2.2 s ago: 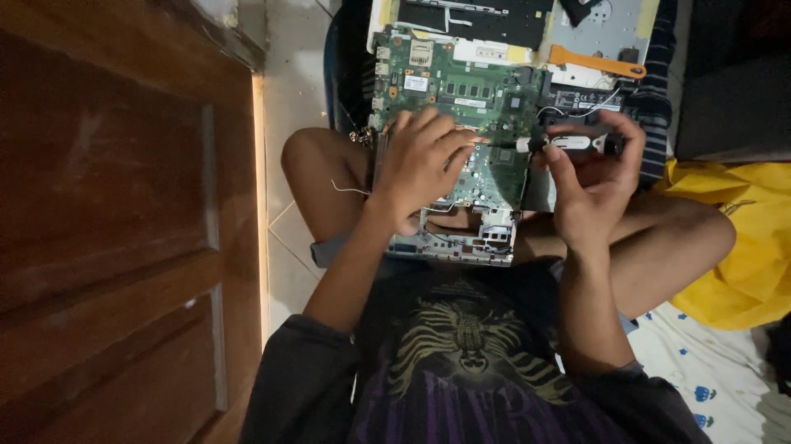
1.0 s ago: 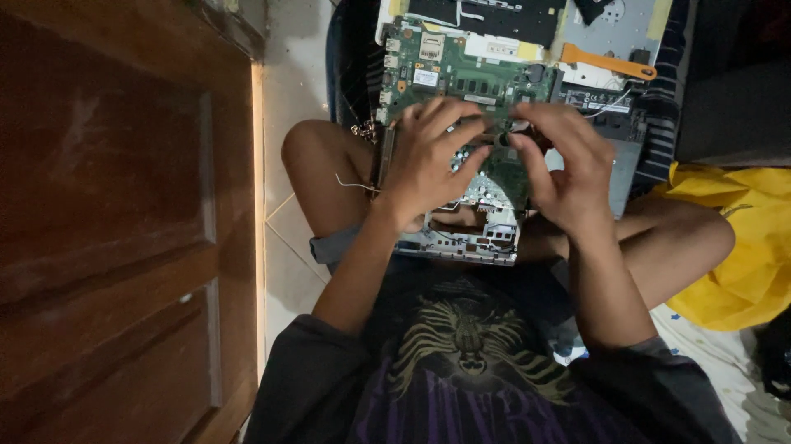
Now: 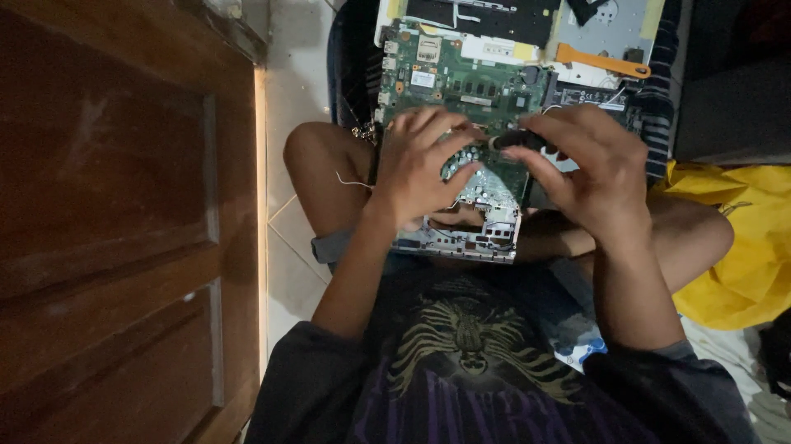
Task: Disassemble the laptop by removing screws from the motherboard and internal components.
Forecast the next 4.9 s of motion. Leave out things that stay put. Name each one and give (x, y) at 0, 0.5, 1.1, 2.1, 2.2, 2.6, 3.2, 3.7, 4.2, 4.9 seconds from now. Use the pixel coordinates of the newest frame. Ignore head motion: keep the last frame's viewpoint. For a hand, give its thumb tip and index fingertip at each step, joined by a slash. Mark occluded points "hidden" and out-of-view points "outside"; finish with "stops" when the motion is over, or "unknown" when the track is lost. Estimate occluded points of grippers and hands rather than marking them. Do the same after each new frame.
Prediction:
left hand: (480, 164)/(479, 136) (481, 162)/(477, 135) (473, 156)/(477, 128) (466, 160)/(469, 133) (462, 161)/(469, 134) (465, 162)/(467, 137) (473, 162)/(468, 137) (458, 156)/(450, 132) (464, 154)/(458, 129) (460, 158)/(462, 128)
right hand: (508, 155)/(526, 122) (507, 151)/(516, 112) (504, 143)/(525, 98) (487, 150)/(501, 127) (487, 150)/(502, 124) (492, 160)/(513, 133) (494, 157)/(510, 135) (489, 150)/(494, 131) (483, 152)/(484, 134) (485, 170)/(483, 150)

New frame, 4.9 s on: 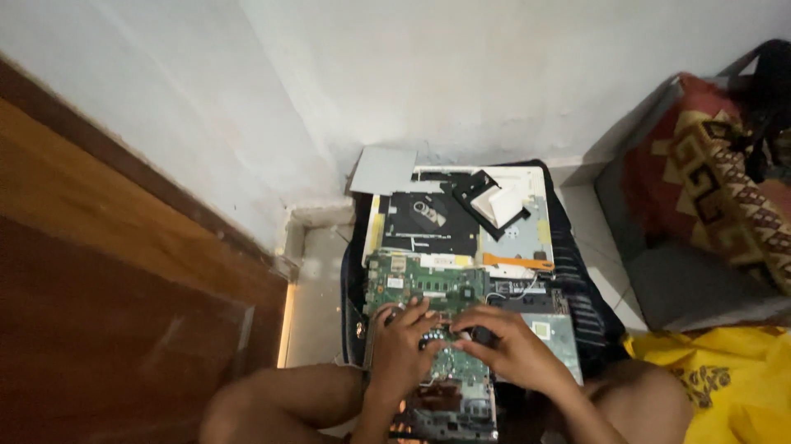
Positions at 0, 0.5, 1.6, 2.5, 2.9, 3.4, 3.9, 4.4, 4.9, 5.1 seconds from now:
black and white screwdriver: (472, 334) (476, 326) (477, 315) (480, 298) (471, 302) (464, 305) (473, 308) (494, 310) (481, 325) (478, 334)
left hand: (445, 342)/(443, 317) (458, 336)/(448, 314) (450, 337)/(434, 308) (436, 249)/(438, 240) (434, 280)/(441, 270) (444, 330)/(441, 307) (451, 334)/(443, 307) (450, 327)/(448, 315) (414, 313)/(394, 296) (432, 333)/(367, 293)
right hand: (454, 349)/(450, 332) (463, 334)/(453, 322) (461, 325)/(459, 316) (472, 303)/(464, 287) (466, 309)/(465, 289) (449, 314)/(454, 295) (467, 321)/(466, 288) (487, 311)/(493, 299) (475, 333)/(484, 317) (470, 343)/(489, 330)

